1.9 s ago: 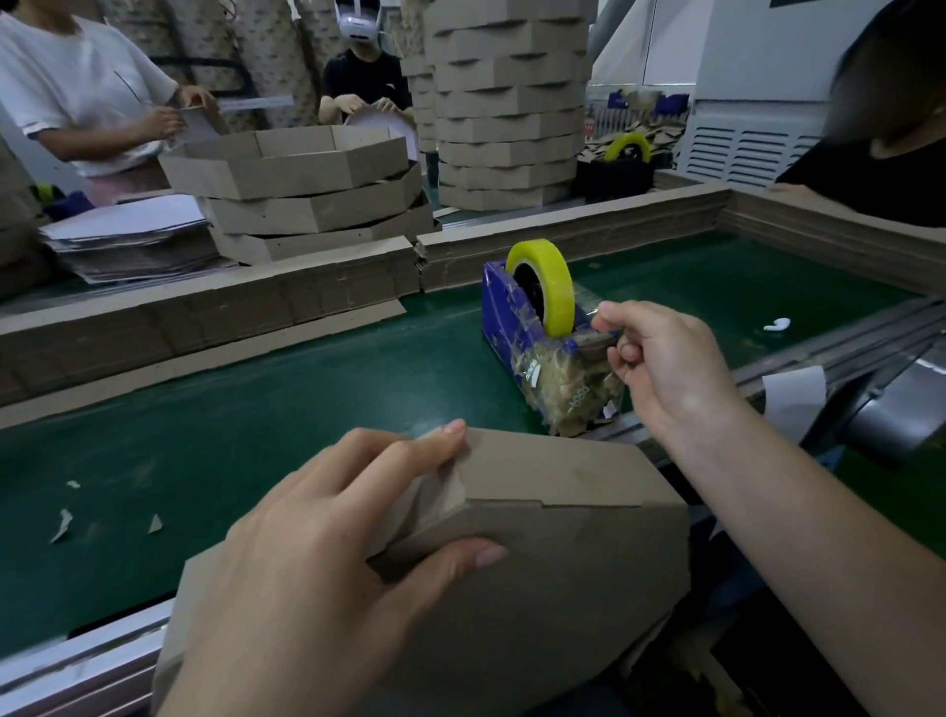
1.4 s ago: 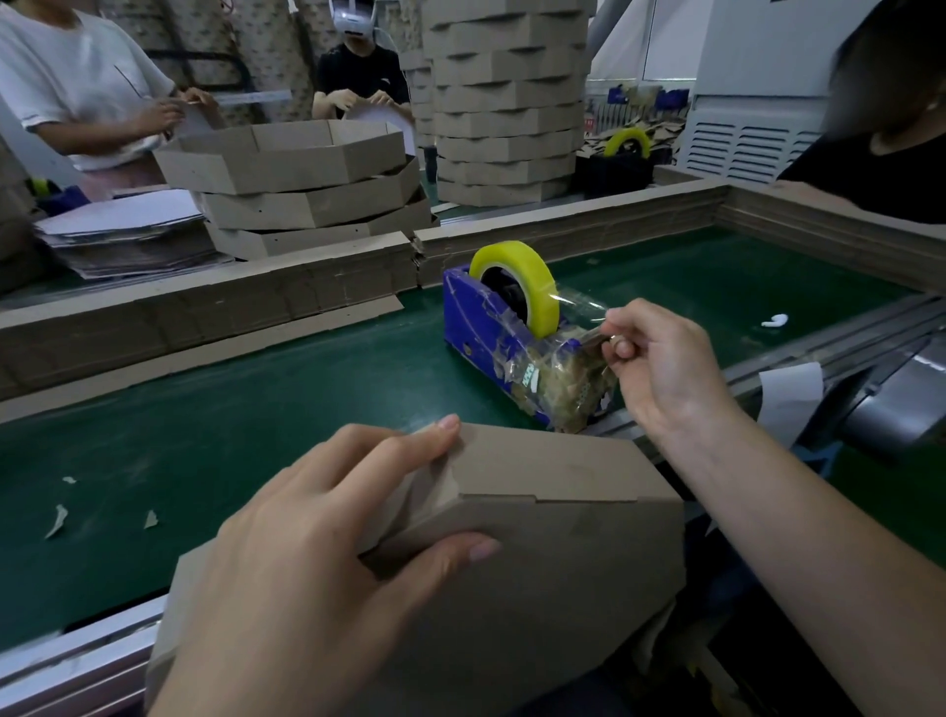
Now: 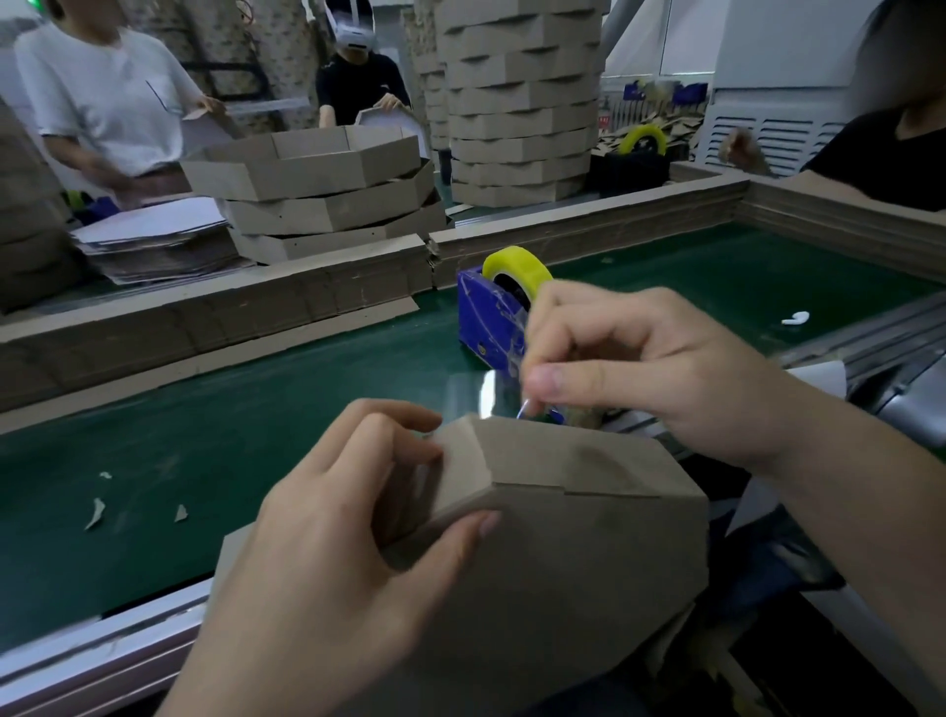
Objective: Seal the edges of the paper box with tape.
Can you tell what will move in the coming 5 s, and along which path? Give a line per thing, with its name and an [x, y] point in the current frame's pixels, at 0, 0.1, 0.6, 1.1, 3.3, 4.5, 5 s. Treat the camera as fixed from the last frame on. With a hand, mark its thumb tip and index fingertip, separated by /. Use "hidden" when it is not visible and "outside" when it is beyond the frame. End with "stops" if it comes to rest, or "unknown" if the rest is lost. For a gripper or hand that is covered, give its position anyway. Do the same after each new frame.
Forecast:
clear tape strip: [485, 396] [471, 445] [482, 453] [475, 472] hidden hidden hidden
clear tape strip: hidden hidden hidden hidden [594, 302] [619, 358] [516, 387]
left hand: [503, 519]/[444, 471] [500, 516]/[424, 488] [476, 488]/[466, 461] [490, 521]/[453, 524] [491, 524]/[480, 428] [513, 534]/[452, 485] unknown
right hand: [524, 384]/[530, 414] [486, 421]/[508, 453] [484, 451]/[518, 480] [469, 455]/[546, 497] [604, 305]/[616, 317] [635, 356]/[646, 372] [537, 388]/[546, 411]

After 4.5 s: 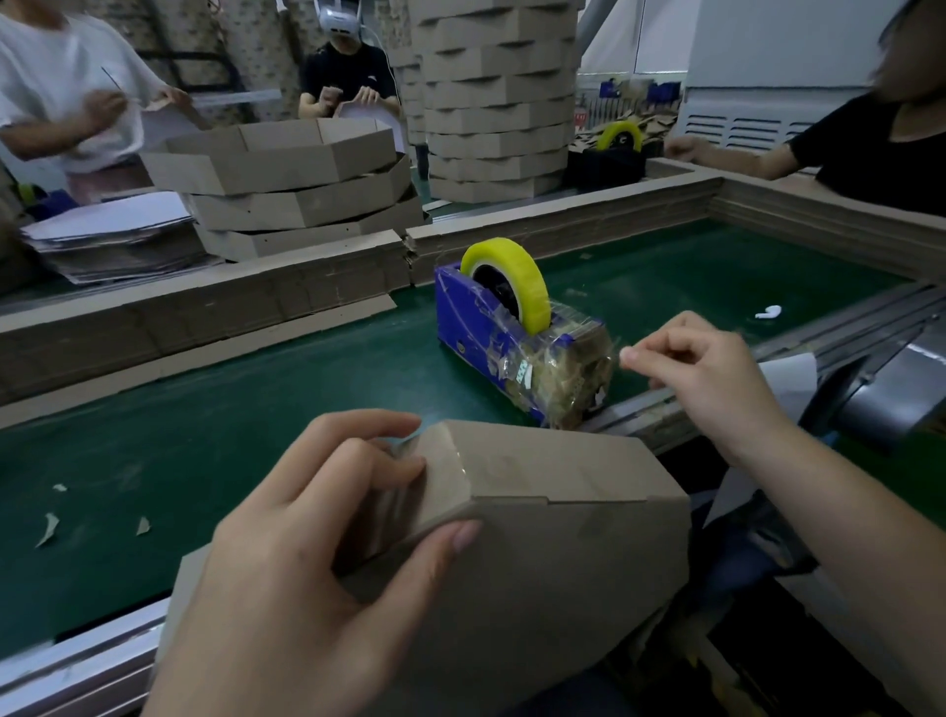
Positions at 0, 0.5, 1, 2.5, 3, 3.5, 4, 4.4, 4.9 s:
octagonal cardboard box: [449, 572] [451, 580] [453, 588] [395, 621] [438, 588] [397, 609] [402, 596] [403, 595] [409, 588]
clear tape strip: [599, 355] [493, 387] [448, 455] hidden hidden hidden hidden hidden hidden
clear tape strip: hidden hidden hidden hidden hidden hidden hidden [558, 304] [588, 335]
right hand: [615, 352]/[626, 369] [515, 388]/[525, 412] [458, 437]/[483, 456] [511, 497]/[473, 447] [533, 413]/[509, 418] [454, 433]/[431, 435] [552, 301]/[556, 341] [559, 297]/[566, 316] [607, 340]/[642, 360]

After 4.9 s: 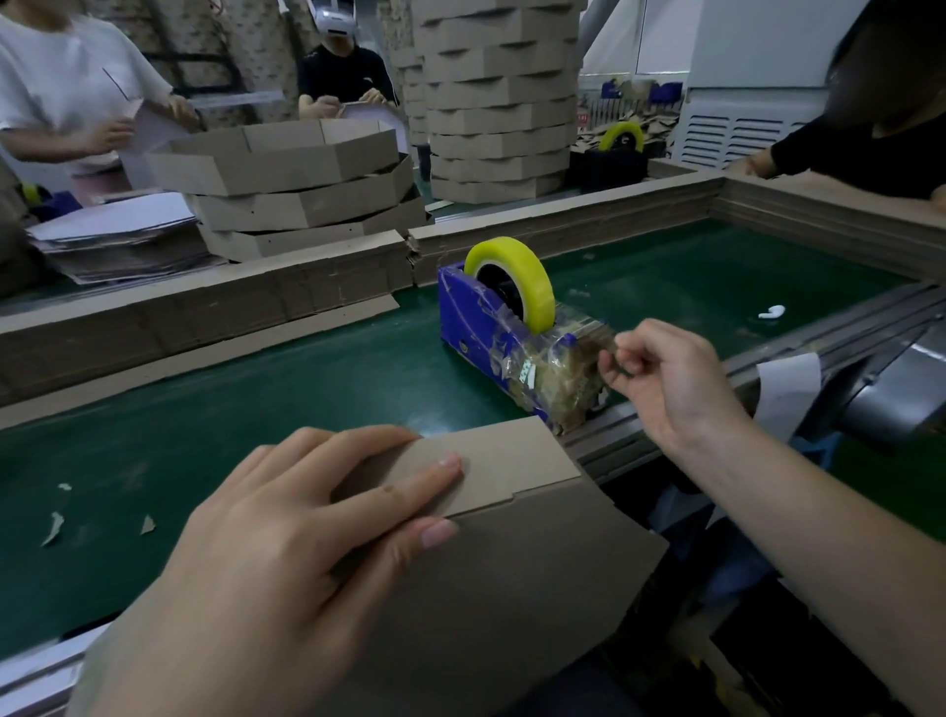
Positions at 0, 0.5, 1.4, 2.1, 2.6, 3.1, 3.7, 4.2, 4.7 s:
octagonal cardboard box: [414, 584] [412, 582] [411, 598] [403, 613] [399, 616] [406, 612] [380, 626] [432, 601] [405, 599]
clear tape strip: [591, 334] [607, 379] [462, 503] [457, 519] hidden hidden hidden hidden hidden
left hand: [439, 512]/[464, 458] [442, 506]/[447, 470] [433, 518]/[436, 494] [450, 522]/[470, 508] [463, 512]/[441, 520] [458, 532]/[448, 516] [528, 563]/[499, 497] [344, 581]/[380, 479] [478, 525]/[502, 484]
right hand: [610, 339]/[645, 358] [623, 369]/[641, 391] [462, 525]/[446, 546] [472, 576]/[428, 574] [474, 546]/[473, 618] [513, 436]/[500, 470] [506, 437]/[481, 469] [556, 420]/[554, 446] [506, 445]/[507, 458]

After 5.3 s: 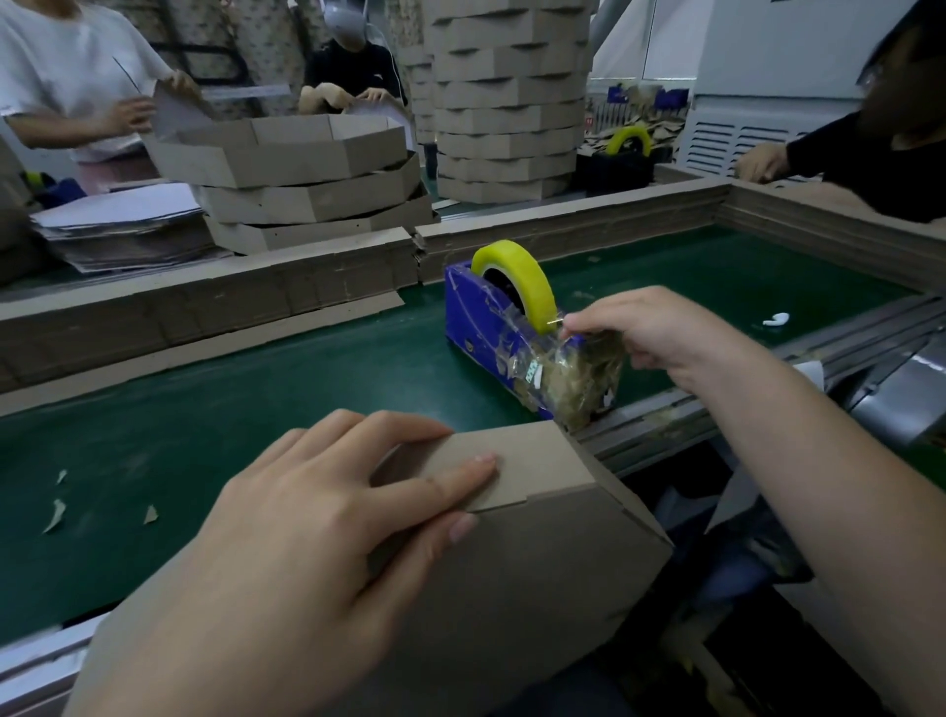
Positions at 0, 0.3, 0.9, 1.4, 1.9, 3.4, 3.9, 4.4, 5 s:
octagonal cardboard box: [414, 584] [416, 582] [422, 582] [421, 584] [434, 588] [395, 610] [411, 597] [399, 607] [408, 601]
clear tape strip: hidden [576, 301] [602, 331] [610, 393] [480, 505] hidden hidden hidden hidden
left hand: [467, 509]/[486, 475] [465, 508]/[502, 466] [473, 506]/[505, 462] [478, 505]/[497, 470] [483, 526]/[477, 499] [446, 552]/[431, 476] unknown
right hand: [555, 321]/[559, 336] [585, 299]/[585, 311] [638, 349]/[663, 364] [625, 386]/[636, 400] [489, 551]/[475, 542] [576, 501]/[549, 454] [616, 444]/[567, 432] [531, 456]/[506, 442] [544, 432]/[504, 449]

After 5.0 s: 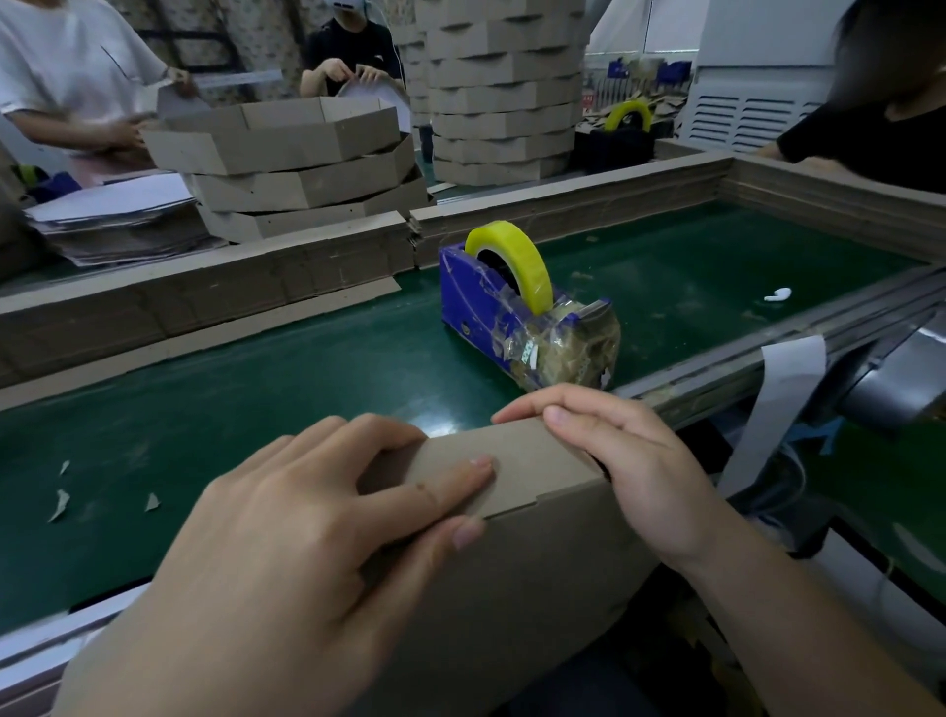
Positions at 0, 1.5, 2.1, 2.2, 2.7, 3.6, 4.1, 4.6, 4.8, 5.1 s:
clear tape strip: hidden [582, 278] [591, 297] [591, 300] [608, 346] [613, 359] [527, 447] [497, 481] [498, 482] [479, 502]
left hand: [474, 515]/[501, 471] [473, 518]/[480, 469] [466, 530]/[474, 478] [469, 526]/[476, 474] [480, 521]/[488, 470] [478, 519]/[490, 469] [466, 519]/[469, 491] [475, 524]/[474, 495] [470, 527]/[485, 471] [453, 523]/[484, 465]
right hand: [538, 412]/[497, 429] [603, 290]/[612, 302] [621, 315]/[641, 333] [622, 321]/[646, 339] [630, 351]/[647, 375] [635, 360]/[644, 373] [557, 478]/[527, 498] [464, 512]/[485, 550] [468, 523]/[483, 556] [475, 564]/[465, 581]

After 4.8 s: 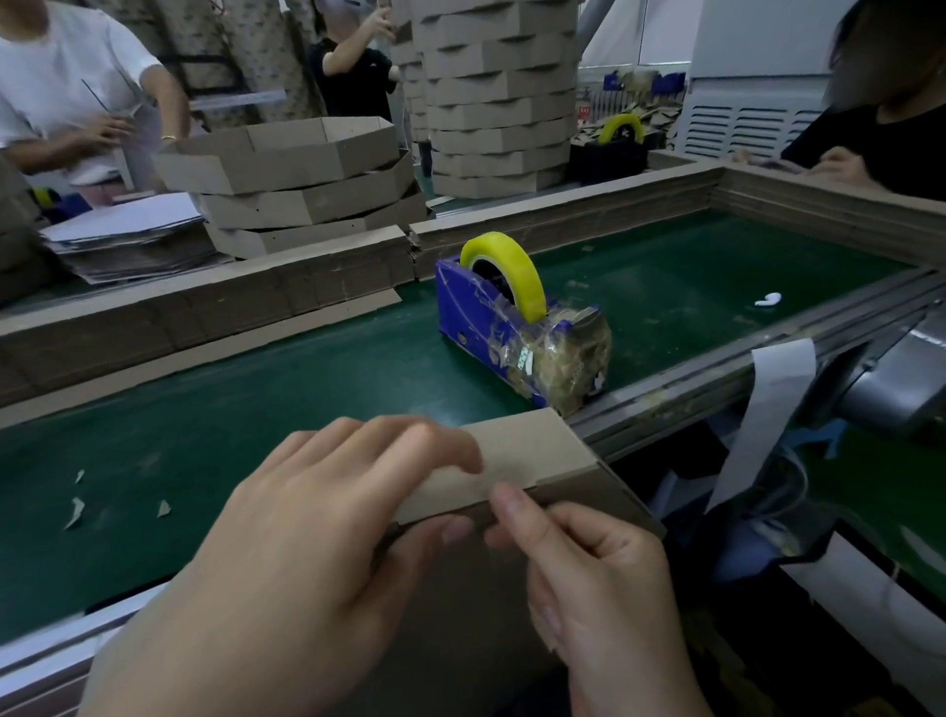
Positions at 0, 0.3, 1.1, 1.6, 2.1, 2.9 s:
octagonal cardboard box: [411, 577] [399, 584] [390, 577] [386, 564] [381, 556] [362, 561]
clear tape strip: [488, 480] [470, 499] hidden hidden hidden hidden
clear tape strip: hidden hidden hidden hidden [577, 304] [574, 380]
left hand: [462, 522]/[476, 470] [446, 518]/[476, 465] [467, 501]/[439, 477] [455, 521]/[426, 463] [445, 516]/[422, 455] [400, 532]/[418, 436]
right hand: [459, 517]/[476, 551] [465, 555]/[458, 574] [616, 302]/[593, 347] [555, 301]/[553, 312] [599, 316]/[610, 324] [587, 369]/[596, 386]

